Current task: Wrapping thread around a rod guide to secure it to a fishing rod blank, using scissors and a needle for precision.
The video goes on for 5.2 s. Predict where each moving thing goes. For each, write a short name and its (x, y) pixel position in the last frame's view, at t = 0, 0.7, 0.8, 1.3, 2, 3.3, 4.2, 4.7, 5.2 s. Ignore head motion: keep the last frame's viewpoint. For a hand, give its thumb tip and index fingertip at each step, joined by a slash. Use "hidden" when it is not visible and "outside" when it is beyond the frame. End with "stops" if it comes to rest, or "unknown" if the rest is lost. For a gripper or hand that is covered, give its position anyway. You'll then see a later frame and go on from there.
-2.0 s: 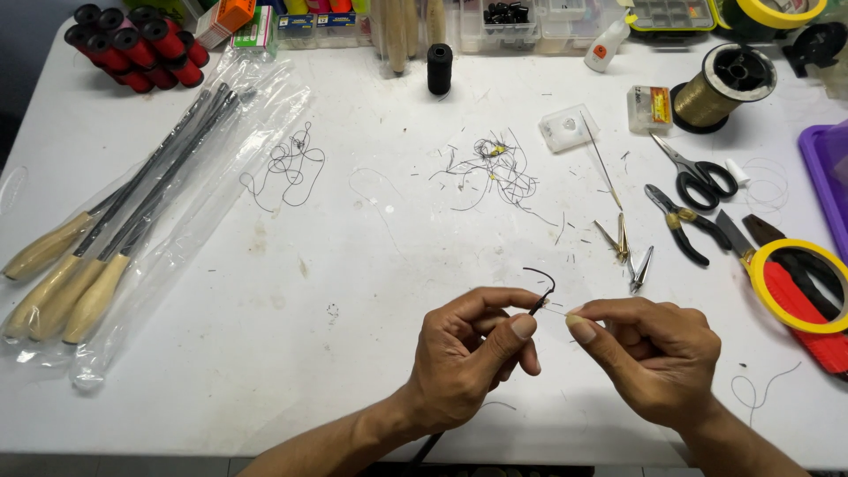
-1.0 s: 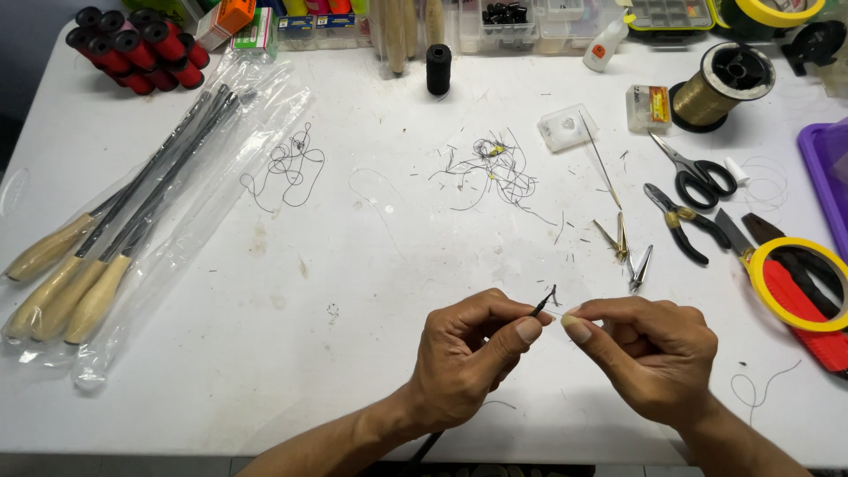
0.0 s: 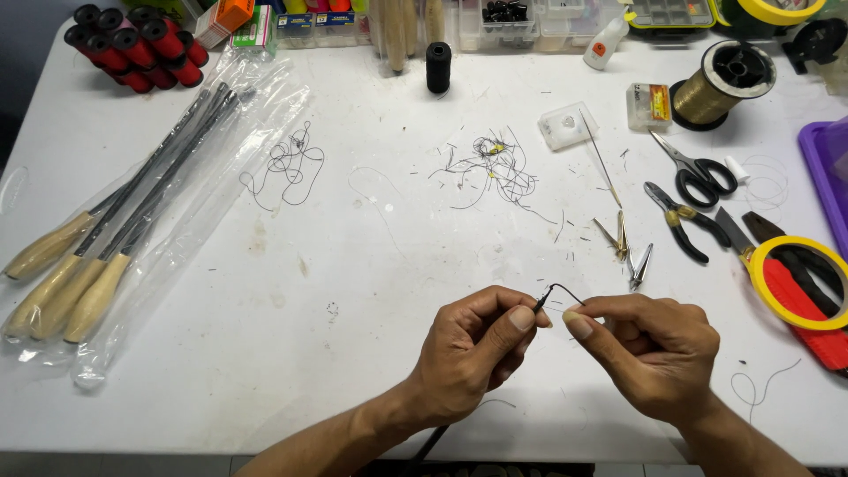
thin black fishing rod blank: (537, 309) (528, 315) (524, 314) (514, 310) (495, 299) stops
long metal needle: (602, 160) (602, 160) (602, 160) (602, 160) (592, 144) (606, 144) (650, 259) (559, 316) (560, 315)
thin wrapping thread: (556, 310) (551, 311) (549, 311) (540, 310) (589, 394) (586, 382) (579, 383) (573, 380) (572, 378)
left hand: (525, 310)/(545, 324) (541, 328)/(534, 333) (544, 325)/(530, 331) (536, 312)/(527, 318) (513, 303)/(509, 310) (513, 297)/(509, 305) stops
right hand: (574, 320)/(578, 315) (569, 319)/(574, 316) (567, 317)/(571, 315) (556, 318)/(557, 318) (599, 161)/(619, 158) (618, 145)/(623, 154) (674, 262)/(684, 266) (597, 319)/(612, 316) (598, 318)/(613, 315)

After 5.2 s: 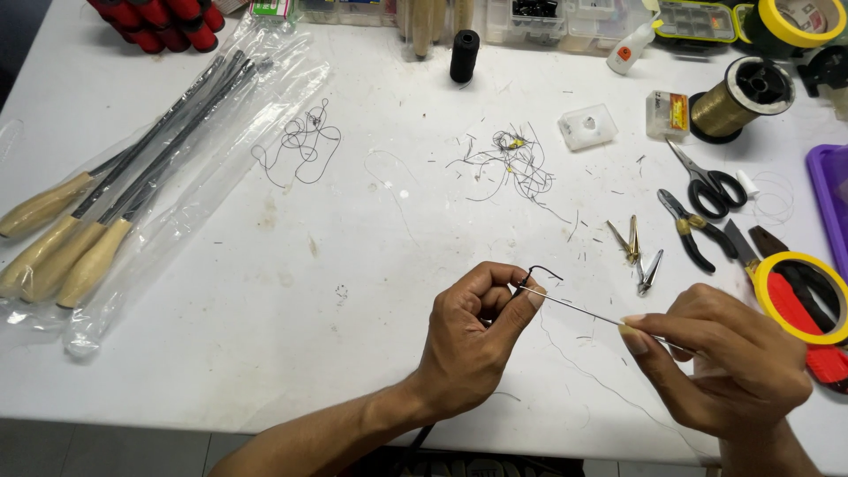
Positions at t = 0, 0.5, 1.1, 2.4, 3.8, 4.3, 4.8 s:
long metal needle: (594, 315) (595, 318) (674, 147) (620, 167) stops
thin wrapping thread: (596, 379) (600, 381) (611, 387) (620, 398) stops
right hand: (626, 321)/(642, 318) (625, 320)/(641, 319) (682, 179)/(685, 189) (616, 241)/(633, 246) (632, 209)/(650, 252) (635, 210)/(659, 237) (643, 206)/(668, 233)

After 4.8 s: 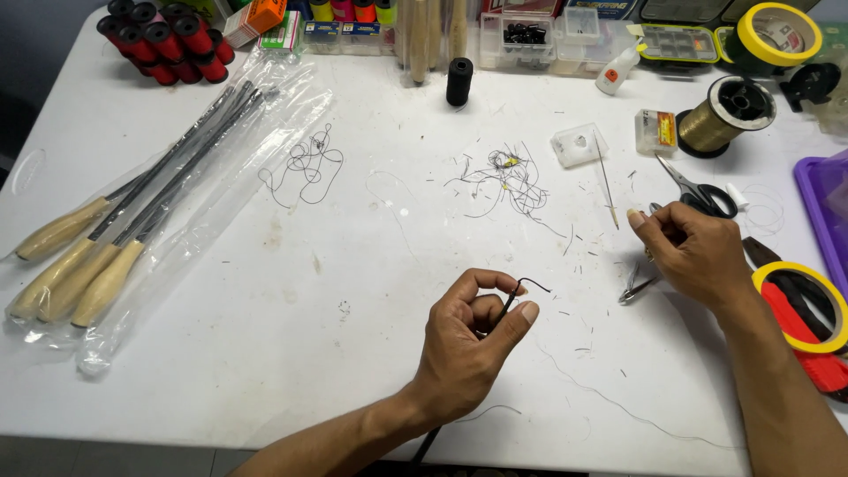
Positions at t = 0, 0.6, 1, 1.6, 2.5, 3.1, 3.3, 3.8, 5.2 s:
thin black fishing rod blank: (507, 305) (516, 294) (518, 293) (516, 312) (521, 313) (522, 316) (522, 316) (522, 314) (516, 310)
gold nail clipper: hidden hidden (648, 224) (602, 311) (568, 321) (565, 323) (565, 323) (565, 324) (649, 246)
thin wrapping thread: (610, 399) (606, 395) (602, 394) (592, 383) (558, 364) (562, 375) (562, 375) (563, 377) (612, 404)
left hand: (532, 307)/(519, 301) (520, 303)/(513, 285) (523, 301)/(516, 285) (542, 317)/(535, 306) (543, 326)/(539, 329) stops
right hand: (635, 218)/(660, 244) (636, 222)/(656, 247) (647, 229)/(665, 197) (600, 352)/(643, 310) (569, 356)/(609, 327) (571, 356)/(609, 332) (570, 356)/(610, 335) (569, 354)/(606, 335) (642, 223)/(664, 247)

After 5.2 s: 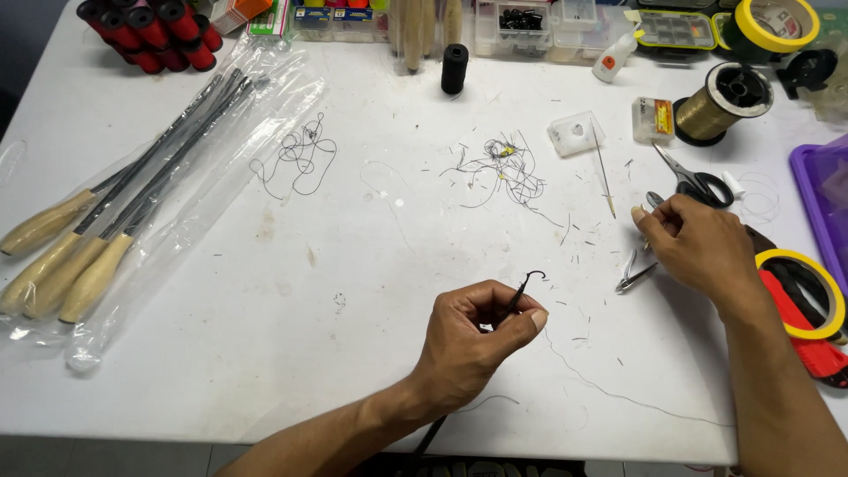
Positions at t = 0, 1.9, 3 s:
thin black fishing rod blank: (513, 301) (499, 280) (538, 303)
gold nail clipper: (645, 236) (671, 234) (671, 234)
thin wrapping thread: (610, 394) (646, 315) (646, 315)
left hand: (540, 316)/(538, 323) (522, 287)/(517, 299) (531, 315)/(544, 327)

